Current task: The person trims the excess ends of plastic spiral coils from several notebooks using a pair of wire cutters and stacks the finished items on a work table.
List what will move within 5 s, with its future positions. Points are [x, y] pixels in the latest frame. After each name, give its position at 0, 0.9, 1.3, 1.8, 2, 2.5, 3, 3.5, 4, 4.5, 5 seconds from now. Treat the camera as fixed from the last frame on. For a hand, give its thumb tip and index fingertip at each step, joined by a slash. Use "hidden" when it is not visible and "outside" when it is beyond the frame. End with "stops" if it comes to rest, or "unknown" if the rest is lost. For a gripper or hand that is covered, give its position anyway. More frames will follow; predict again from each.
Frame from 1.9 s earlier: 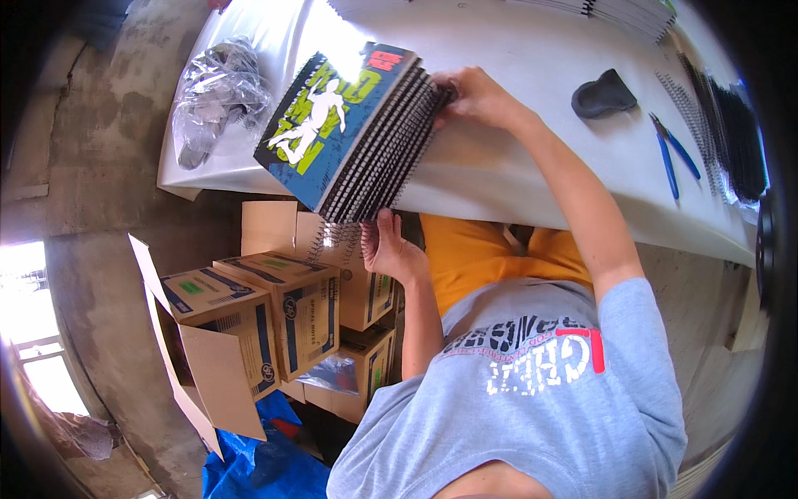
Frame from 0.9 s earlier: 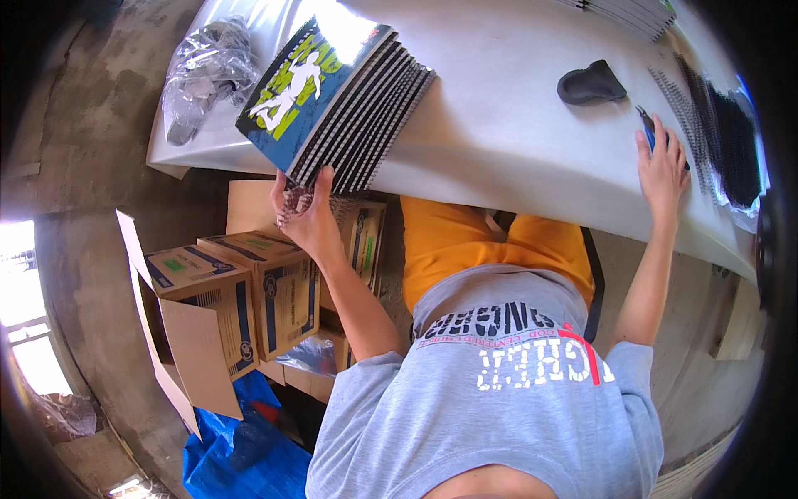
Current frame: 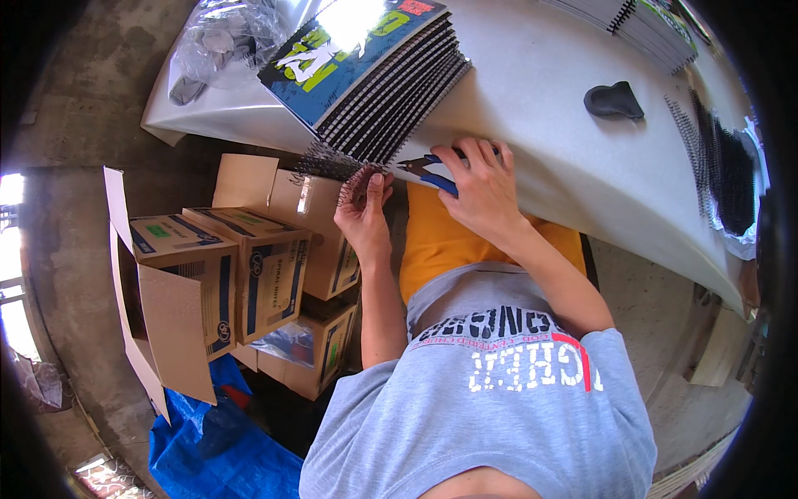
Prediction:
blue-handled wire cutters: [428, 170] [421, 171] [418, 166] [421, 169] [418, 165] [411, 168] [401, 168] [404, 168] [392, 164] [400, 166] [385, 162]
bunch of black coil offcuts: hidden hidden [363, 187] [365, 196] [365, 213] [355, 200] [352, 203] [357, 209] [356, 209] [346, 214] [348, 211]
left hand: [376, 176]/[372, 170] [380, 180]/[371, 171] [368, 187]/[369, 169] [362, 190]/[374, 183] [350, 202]/[362, 182] [355, 178]/[354, 171] [355, 184]/[354, 177] [346, 187]/[356, 180] [330, 183]/[343, 163] [341, 178]/[336, 166] [337, 173]/[338, 160]
right hand: [445, 186]/[439, 153] [440, 187]/[431, 163] [430, 178]/[429, 152] [439, 185]/[431, 159] [431, 179]/[427, 148] [428, 181]/[419, 157] [414, 182]/[408, 147] [421, 184]/[415, 158] [412, 179]/[402, 143] [416, 177]/[408, 147] [404, 177]/[395, 145]

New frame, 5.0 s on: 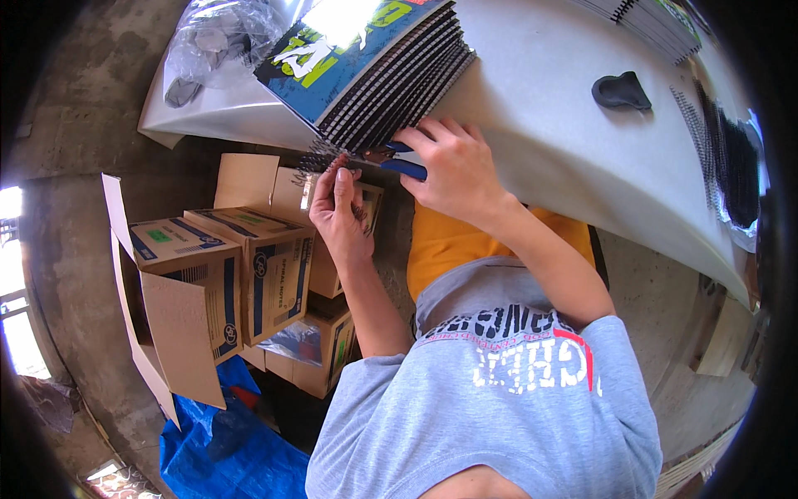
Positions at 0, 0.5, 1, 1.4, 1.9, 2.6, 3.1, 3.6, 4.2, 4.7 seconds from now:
blue-handled wire cutters: [394, 158] [395, 149] [384, 151] [386, 143] [383, 147] [386, 142] [386, 139] [374, 142] [380, 128] [382, 135]
bunch of black coil offcuts: [354, 208] [349, 199] [344, 198] [341, 195] [340, 199] [338, 205] [337, 208] [307, 182] [304, 178] [300, 179]
left hand: [342, 170]/[342, 156] [307, 183]/[331, 163] [328, 159]/[330, 151] [331, 159]/[332, 151] unknown
right hand: [411, 173]/[402, 140] [412, 166]/[404, 125] [408, 165]/[401, 139] [405, 154]/[394, 118] [401, 159]/[395, 126] [408, 152]/[395, 123] [402, 154]/[392, 112] [396, 155]/[388, 120] [401, 144]/[390, 102] [404, 151]/[393, 118]

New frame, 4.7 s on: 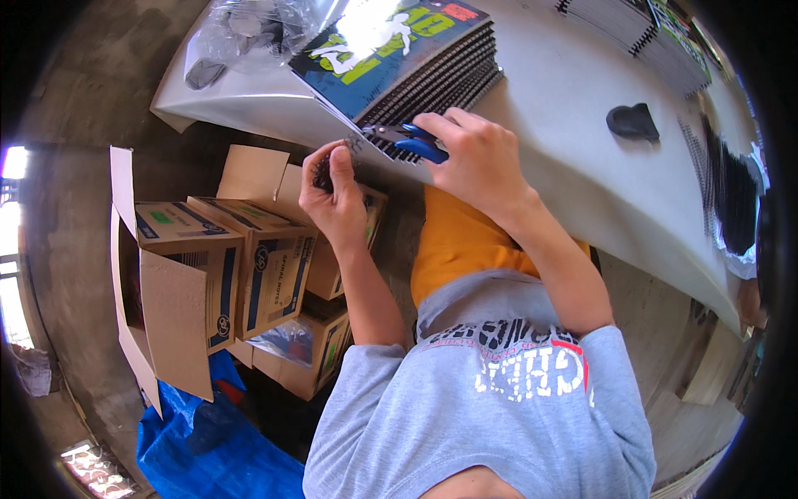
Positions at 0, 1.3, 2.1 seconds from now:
blue-handled wire cutters: [410, 140] [546, 131] [420, 164]
left hand: [332, 149]/[336, 146] [291, 66]/[299, 41] [366, 138]/[363, 105]
right hand: [430, 157]/[423, 125] [531, 150]/[543, 109] [415, 175]/[400, 144]

